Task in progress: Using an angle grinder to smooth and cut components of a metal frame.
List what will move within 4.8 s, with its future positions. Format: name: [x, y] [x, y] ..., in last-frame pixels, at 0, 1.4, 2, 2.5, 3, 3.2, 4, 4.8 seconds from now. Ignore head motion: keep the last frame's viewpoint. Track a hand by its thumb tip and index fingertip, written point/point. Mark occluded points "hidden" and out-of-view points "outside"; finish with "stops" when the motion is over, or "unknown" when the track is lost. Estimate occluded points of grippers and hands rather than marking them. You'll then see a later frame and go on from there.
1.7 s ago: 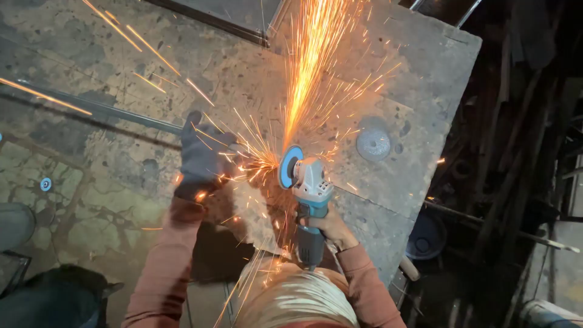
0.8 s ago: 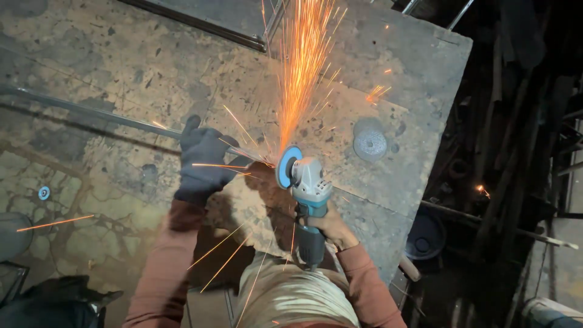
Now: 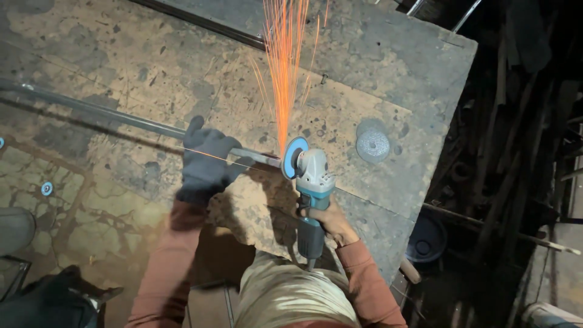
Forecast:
teal angle grinder with blue disc: [312, 193] [282, 191] [280, 187] [262, 176] [260, 180] [258, 180] [274, 177] [263, 268]
rectangular metal frame: [146, 125] [145, 88] [150, 88] [157, 89] [149, 94] [151, 93] [158, 83] [166, 141]
left hand: [247, 159]/[237, 150] [235, 120]/[223, 110] [214, 113]/[222, 104] [219, 116]/[228, 106] [219, 119]/[227, 113] [216, 118]/[225, 110] [222, 109]/[229, 102] [215, 197]/[226, 192]
right hand: [304, 213]/[306, 193] [264, 204]/[280, 186] [255, 202]/[269, 189] [236, 191]/[250, 176] [235, 189]/[253, 178] [233, 191]/[253, 180] [248, 183]/[263, 173] [240, 285]/[263, 270]

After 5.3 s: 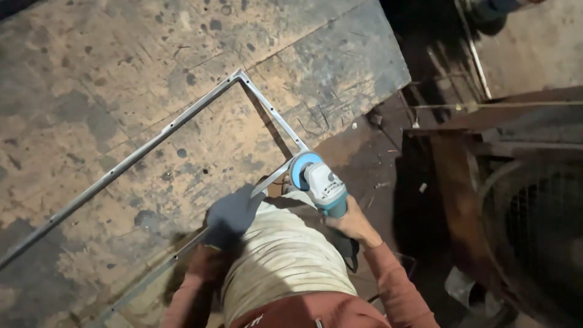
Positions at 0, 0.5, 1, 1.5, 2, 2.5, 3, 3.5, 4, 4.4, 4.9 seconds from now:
teal angle grinder with blue disc: [326, 193] [326, 192] [328, 197] [348, 178] [360, 183] [358, 184] [352, 188] [352, 186] [345, 184] [290, 158] [233, 99]
rectangular metal frame: [164, 182] [167, 174] [168, 176] [165, 184] [171, 178] [175, 180] [175, 177] [175, 176] [162, 174] [107, 168] [64, 128]
left hand: [262, 195]/[253, 191] [260, 194]/[252, 194] [258, 195]/[251, 191] [260, 196]/[254, 197] [260, 197]/[252, 198] [260, 199]/[256, 196] [255, 204]/[247, 197] [253, 200]/[248, 197] [244, 192]/[236, 186] [198, 150]/[191, 131] [181, 115]/[169, 98]
right hand: [322, 222]/[322, 206] [321, 223]/[327, 198] [329, 223]/[334, 195] [348, 187]/[342, 178] [366, 197]/[352, 190] [362, 197]/[351, 187] [354, 206]/[343, 191] [354, 209]/[346, 186] [344, 214]/[340, 188] [292, 189]/[295, 162] [225, 119]/[244, 99]

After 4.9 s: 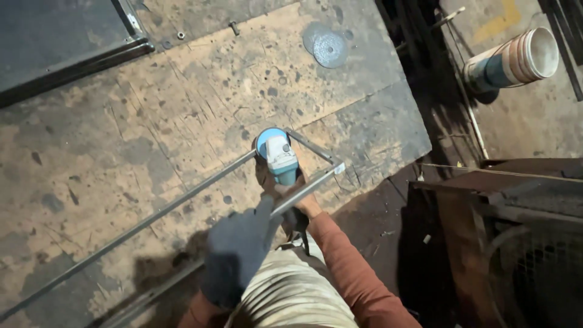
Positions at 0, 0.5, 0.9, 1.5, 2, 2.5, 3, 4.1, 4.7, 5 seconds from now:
rectangular metal frame: [182, 228] [198, 213] [196, 213] [202, 210] [204, 208] [198, 211] [230, 196] [262, 189] [266, 185] [271, 185]
left hand: [279, 215]/[269, 199] [282, 215]/[273, 197] [280, 213]/[274, 191] [275, 207]/[269, 188] [278, 204]/[274, 183] [275, 204]/[270, 186] [266, 193]/[265, 180] [273, 193]/[269, 178] stops
right hand: [275, 186]/[292, 167] [276, 183]/[282, 170] [283, 192]/[284, 193] [279, 184]/[290, 163] [277, 186]/[278, 179] [271, 188]/[276, 173] [266, 191]/[278, 177] [264, 173]/[284, 153] [264, 175]/[283, 159] [266, 171]/[280, 161]

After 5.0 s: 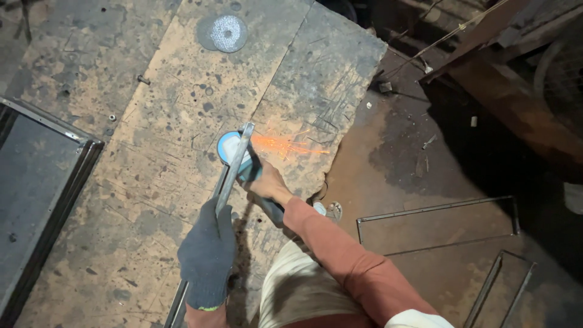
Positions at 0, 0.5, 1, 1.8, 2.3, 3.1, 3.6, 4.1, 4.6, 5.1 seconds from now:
teal angle grinder with blue disc: [248, 168] [250, 167] [249, 165] [248, 165] [248, 163] [254, 164] [258, 167] [263, 173] [262, 170] [250, 167]
rectangular metal frame: [220, 206] [221, 206] [221, 207] [215, 205] [218, 206] [186, 217] [171, 213] [168, 215] [191, 218] [206, 208]
left hand: [224, 209]/[216, 199] [226, 210]/[217, 199] [226, 211]/[216, 200] [220, 209]/[212, 197] [224, 207]/[217, 197] [168, 190]/[163, 186] [141, 180]/[135, 177] [134, 180]/[133, 177] [180, 197]/[173, 189] [204, 208]/[195, 197]
right hand: [239, 184]/[253, 162] [244, 178]/[249, 148] [250, 182]/[256, 158] [250, 183]/[257, 156] [245, 179]/[251, 161] [256, 187]/[260, 157] [259, 189]/[262, 167] [260, 191]/[260, 179] [259, 190]/[260, 171] [249, 186]/[256, 166]

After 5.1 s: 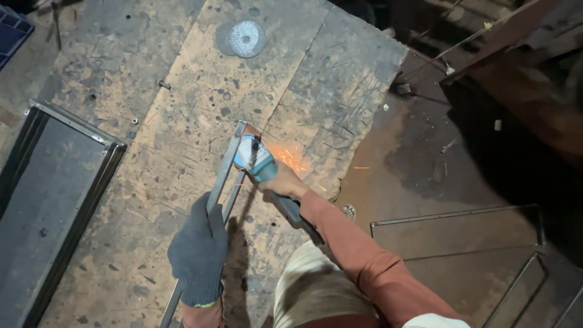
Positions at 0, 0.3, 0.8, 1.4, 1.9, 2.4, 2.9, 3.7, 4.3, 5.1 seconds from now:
teal angle grinder with blue disc: [261, 168] [257, 167] [272, 169] [277, 175] [268, 176] [260, 170] [262, 175] [282, 186] [355, 177] [399, 142]
rectangular metal frame: [217, 208] [221, 211] [178, 210] [175, 215] [217, 218] [260, 234] [263, 236] [225, 230] [148, 275] [125, 298]
left hand: [215, 207]/[206, 196] [221, 211]/[213, 199] [144, 173]/[139, 171] [141, 179]/[136, 176] [224, 221]/[214, 209] [296, 246]/[296, 235] [302, 247]/[301, 239] [233, 229]/[224, 219] [202, 205]/[175, 197] [180, 253]/[157, 239]
right hand: [260, 187]/[267, 167] [257, 187]/[266, 162] [269, 190]/[272, 173] [276, 196]/[279, 174] [264, 195]/[267, 174] [255, 190]/[264, 169] [259, 194]/[267, 171] [294, 205]/[286, 179] [357, 200]/[355, 185] [398, 166]/[405, 145]

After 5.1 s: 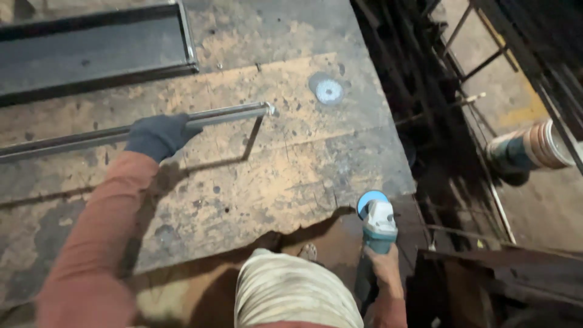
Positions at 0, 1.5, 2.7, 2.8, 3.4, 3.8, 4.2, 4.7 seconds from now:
teal angle grinder with blue disc: [379, 232] [378, 225] [350, 234] [349, 234] [344, 238] [346, 234] [349, 237] [353, 239]
rectangular metal frame: [137, 135] [162, 203] [201, 186] [203, 185] stops
left hand: [197, 147]/[192, 126] [234, 198]/[217, 194] [271, 192]/[268, 182] stops
right hand: [366, 247]/[381, 239] [371, 246]/[382, 232] [339, 262]/[347, 242] [339, 265]/[344, 243] [340, 269]/[347, 240] [342, 267]/[353, 234] [345, 269]/[353, 239] [347, 271]/[359, 242]

